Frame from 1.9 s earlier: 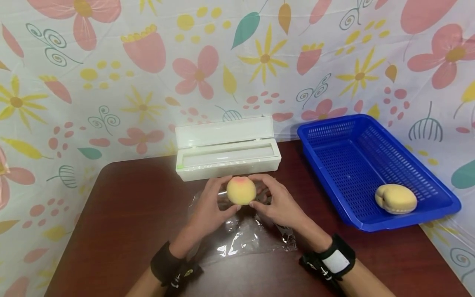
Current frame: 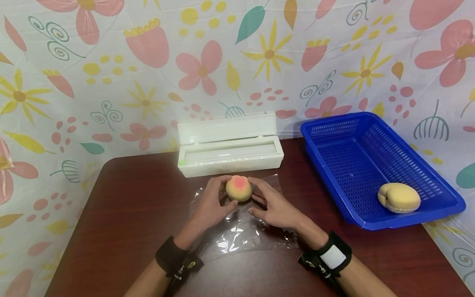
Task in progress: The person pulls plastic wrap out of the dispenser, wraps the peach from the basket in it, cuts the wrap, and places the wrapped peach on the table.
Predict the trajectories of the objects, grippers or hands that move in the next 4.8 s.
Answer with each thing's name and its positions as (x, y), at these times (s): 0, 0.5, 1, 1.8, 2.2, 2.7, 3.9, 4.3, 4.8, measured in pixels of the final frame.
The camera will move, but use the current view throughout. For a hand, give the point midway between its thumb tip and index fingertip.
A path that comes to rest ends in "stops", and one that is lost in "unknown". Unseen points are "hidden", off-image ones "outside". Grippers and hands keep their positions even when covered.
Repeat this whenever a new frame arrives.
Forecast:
left hand: (241, 190) (241, 191) (238, 189) (238, 195) (237, 199) (239, 202) (226, 253) (215, 261) (204, 261)
right hand: (255, 195) (255, 195) (256, 195) (259, 198) (260, 206) (265, 213) (286, 240) (294, 243) (298, 239)

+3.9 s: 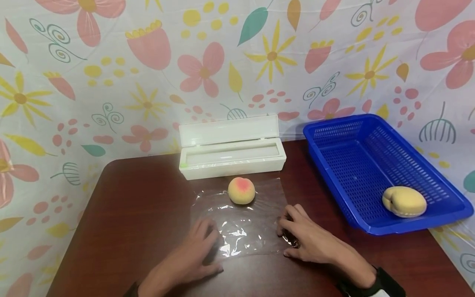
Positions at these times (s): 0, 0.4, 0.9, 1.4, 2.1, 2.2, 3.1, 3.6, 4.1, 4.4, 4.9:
clear plastic wrap sheet: (242, 219) (242, 219) (241, 219) (241, 219) (240, 216) (240, 216) (240, 215) (240, 212) (240, 210) stops
left hand: (227, 257) (217, 266) (205, 266) (205, 264) (202, 263) (202, 263) (200, 264) (200, 256) (199, 252) (198, 246) (195, 239)
right hand: (289, 245) (297, 248) (301, 244) (302, 241) (301, 241) (300, 245) (304, 240) (306, 234) (306, 229) (307, 224) (306, 217)

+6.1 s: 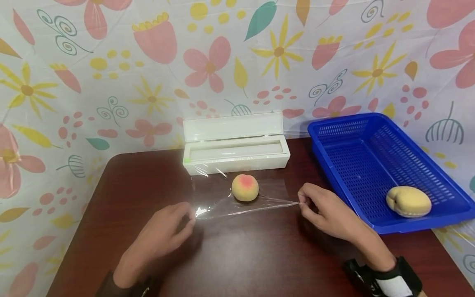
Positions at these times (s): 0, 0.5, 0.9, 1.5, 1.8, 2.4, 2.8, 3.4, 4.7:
clear plastic wrap sheet: (243, 200) (242, 197) (243, 195) (243, 193) (243, 191) (243, 189) (243, 187) (242, 184) (242, 181)
left hand: (198, 221) (196, 217) (197, 211) (198, 205) (199, 201) (197, 192) (196, 186) (196, 178) (197, 169)
right hand: (311, 204) (309, 200) (308, 195) (308, 192) (308, 189) (306, 182) (304, 179) (303, 176) (301, 166)

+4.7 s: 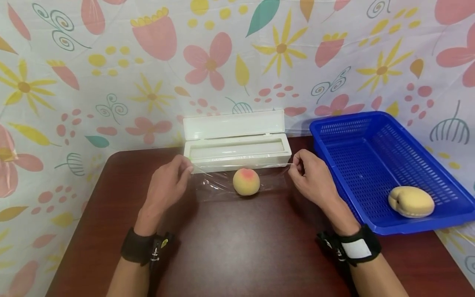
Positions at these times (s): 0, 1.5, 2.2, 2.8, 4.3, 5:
clear plastic wrap sheet: (243, 181) (241, 175) (241, 174) stops
left hand: (197, 167) (199, 161) (199, 159) (200, 157) stops
right hand: (303, 166) (295, 154) (293, 152) (293, 151) (290, 148) (288, 148)

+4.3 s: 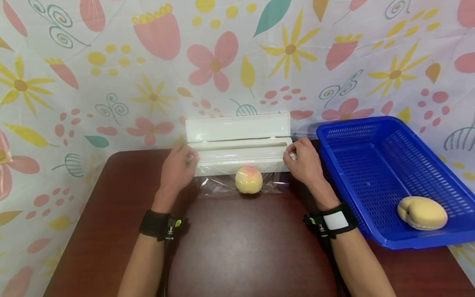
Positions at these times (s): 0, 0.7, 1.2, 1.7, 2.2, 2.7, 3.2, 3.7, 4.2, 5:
left hand: (202, 158) (203, 157) (204, 157) (204, 157) (203, 155) (202, 155) (207, 155) (222, 160) (254, 176) (236, 174)
right hand: (296, 153) (294, 153) (294, 153) (293, 151) (293, 150) (295, 151) (294, 152) (287, 156) (256, 173) (269, 174)

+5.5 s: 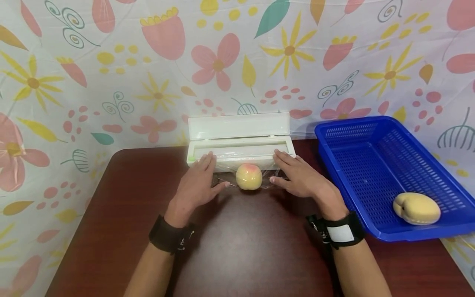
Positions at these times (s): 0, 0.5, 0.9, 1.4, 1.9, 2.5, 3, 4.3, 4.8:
left hand: (228, 170) (223, 171) (227, 170) (261, 173) (257, 173) (247, 172) (239, 171) unknown

